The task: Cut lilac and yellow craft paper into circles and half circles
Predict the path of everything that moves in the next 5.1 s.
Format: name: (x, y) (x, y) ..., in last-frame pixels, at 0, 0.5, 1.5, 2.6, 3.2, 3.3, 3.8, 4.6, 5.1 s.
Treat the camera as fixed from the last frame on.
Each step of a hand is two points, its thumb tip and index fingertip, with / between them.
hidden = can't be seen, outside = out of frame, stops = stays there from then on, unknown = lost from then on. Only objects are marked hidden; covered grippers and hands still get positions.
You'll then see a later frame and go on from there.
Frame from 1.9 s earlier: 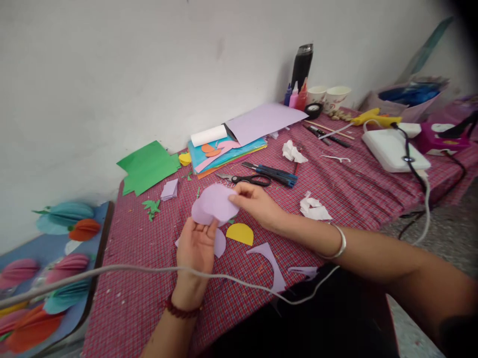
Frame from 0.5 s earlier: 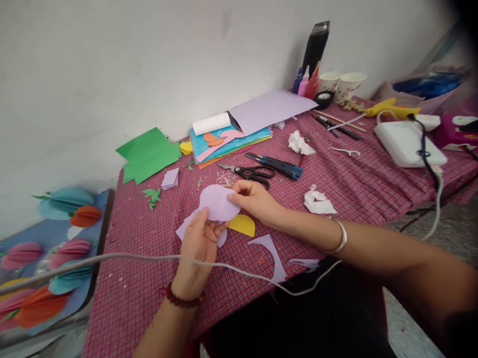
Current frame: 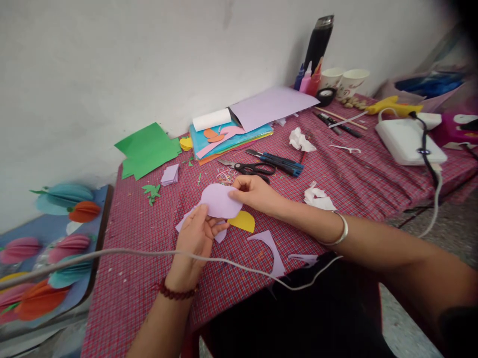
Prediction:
lilac paper circles: (220, 201) (221, 201) (224, 204) (226, 201) (225, 201) (226, 201) (222, 206) (230, 209) (228, 209)
left hand: (212, 204)/(215, 202) (220, 208)/(218, 202) (227, 212)/(220, 208) (228, 209)/(222, 205) (226, 208)/(219, 210) (225, 208)/(219, 210) (227, 209)/(224, 202) (223, 223)/(236, 215) (222, 209)/(223, 207)
right hand: (228, 195)/(239, 196) (229, 195)/(239, 196) (225, 205)/(225, 201) (225, 202)/(221, 197) (228, 201)/(225, 197) (227, 201)/(224, 197) (229, 208)/(232, 208) (229, 210)/(228, 209) (235, 209)/(235, 210)

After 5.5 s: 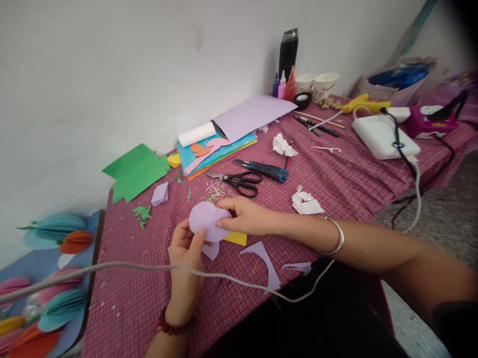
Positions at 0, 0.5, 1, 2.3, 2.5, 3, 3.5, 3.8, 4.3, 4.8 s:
lilac paper circles: (208, 221) (215, 221) (216, 219) (221, 204) (216, 192) (222, 201) (223, 206) (223, 204) (224, 203) (216, 206)
left hand: (204, 228)/(197, 217) (211, 232)/(213, 227) (213, 228)/(212, 221) (216, 209)/(214, 213) (219, 205)/(216, 202) (218, 208)/(217, 200) (224, 213)/(217, 189) (226, 214)/(218, 191) (226, 216)/(215, 189) (212, 211)/(210, 214)
right hand: (219, 225)/(221, 224) (215, 228)/(222, 226) (218, 220)/(220, 223) (223, 211)/(230, 209) (220, 199)/(224, 195) (227, 204)/(231, 207) (229, 208)/(234, 209) (229, 208)/(234, 210) (226, 206)/(229, 209) (220, 218)/(220, 215)

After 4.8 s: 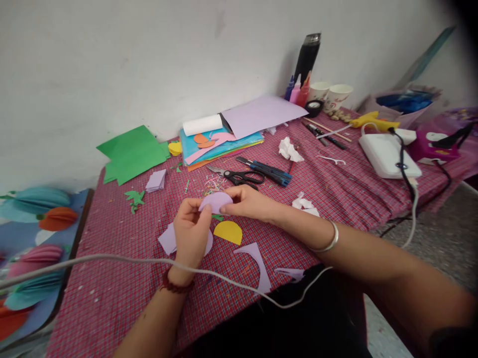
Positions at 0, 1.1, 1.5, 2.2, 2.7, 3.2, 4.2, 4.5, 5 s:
lilac paper circles: (215, 201) (224, 211) (221, 212) (166, 201) (202, 211) (201, 210) (166, 211) stops
black-handled scissors: (235, 176) (235, 176) (235, 176) (235, 176) (235, 176) (235, 176) (211, 207) (209, 210) (209, 211)
left hand: (211, 205)/(208, 208) (219, 223)/(232, 216) (219, 211)/(227, 219) (184, 202)/(179, 205) (213, 211)/(216, 216) (211, 208)/(204, 209) (174, 200)/(173, 206) stops
right hand: (219, 213)/(218, 210) (219, 212)/(223, 214) (223, 205)/(222, 212) (241, 186)/(241, 178) (216, 205)/(217, 202) (238, 184)/(236, 181) (224, 225)/(202, 206) (220, 228)/(200, 209) (218, 230)/(200, 209)

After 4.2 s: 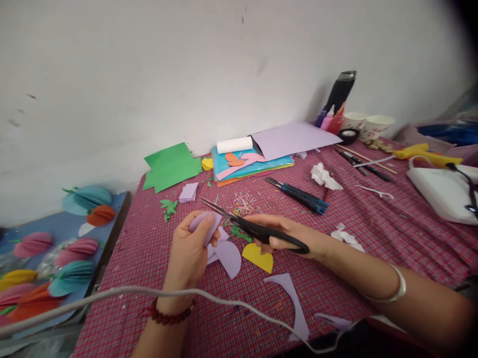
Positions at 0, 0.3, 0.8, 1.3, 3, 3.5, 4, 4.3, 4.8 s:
lilac paper circles: (207, 225) (205, 224) (205, 224) (205, 226) (215, 232) stops
left hand: (216, 215)/(212, 220) (214, 214)/(210, 218) (214, 215)/(213, 218) (214, 216)/(212, 219) (225, 222)/(222, 228) (224, 222)/(221, 228) stops
right hand: (267, 249)/(240, 224) (263, 252)/(237, 226) (259, 254)/(237, 227) stops

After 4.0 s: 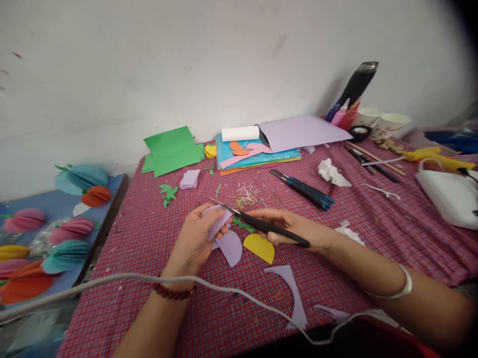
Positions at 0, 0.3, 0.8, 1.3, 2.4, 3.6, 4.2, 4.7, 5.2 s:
lilac paper circles: (217, 220) (216, 218) (216, 220) (217, 220) (216, 222) (225, 222) (240, 220) (245, 219) (256, 223)
black-handled scissors: (256, 223) (256, 223) (256, 224) (256, 224) (258, 224) (268, 200) (264, 196) (272, 195) (272, 195)
left hand: (228, 209)/(224, 215) (226, 208)/(222, 214) (227, 209)/(222, 215) (227, 210)/(222, 215) (227, 217)/(224, 222) (234, 215)/(231, 218) (241, 214)/(231, 214) (245, 218)/(240, 214) (261, 231)/(256, 226)
right hand: (265, 242)/(241, 217) (265, 243)/(241, 217) (262, 244)/(241, 218) (260, 243)/(241, 220) (264, 243)/(243, 221) (271, 205)/(258, 190) (273, 200)/(266, 200) (255, 228)/(258, 226) (262, 223)/(266, 226)

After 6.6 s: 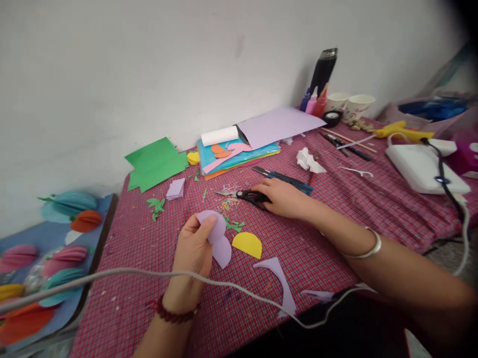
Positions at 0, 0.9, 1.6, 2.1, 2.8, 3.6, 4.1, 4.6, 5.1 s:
lilac paper circles: (214, 225) (189, 222) (187, 226) (188, 226) (189, 227) (190, 226) (192, 224) (198, 229) (202, 232)
black-handled scissors: (246, 196) (228, 226) (228, 230) (229, 230) (230, 231) (233, 227) stops
left hand: (218, 215)/(213, 215) (196, 214)/(187, 214) (194, 214)/(183, 217) (193, 213)/(181, 214) (197, 214)/(185, 214) (198, 213)/(191, 215) (195, 210)/(192, 212) (204, 217)/(201, 219) (209, 218)/(205, 219)
right hand: (260, 203)/(252, 195) (236, 252)/(218, 218) (233, 253)/(216, 225) (233, 252)/(218, 225) (233, 251)/(219, 226) (237, 248)/(222, 224) (238, 241)/(224, 218) (241, 244)/(224, 222) (239, 246)/(224, 223)

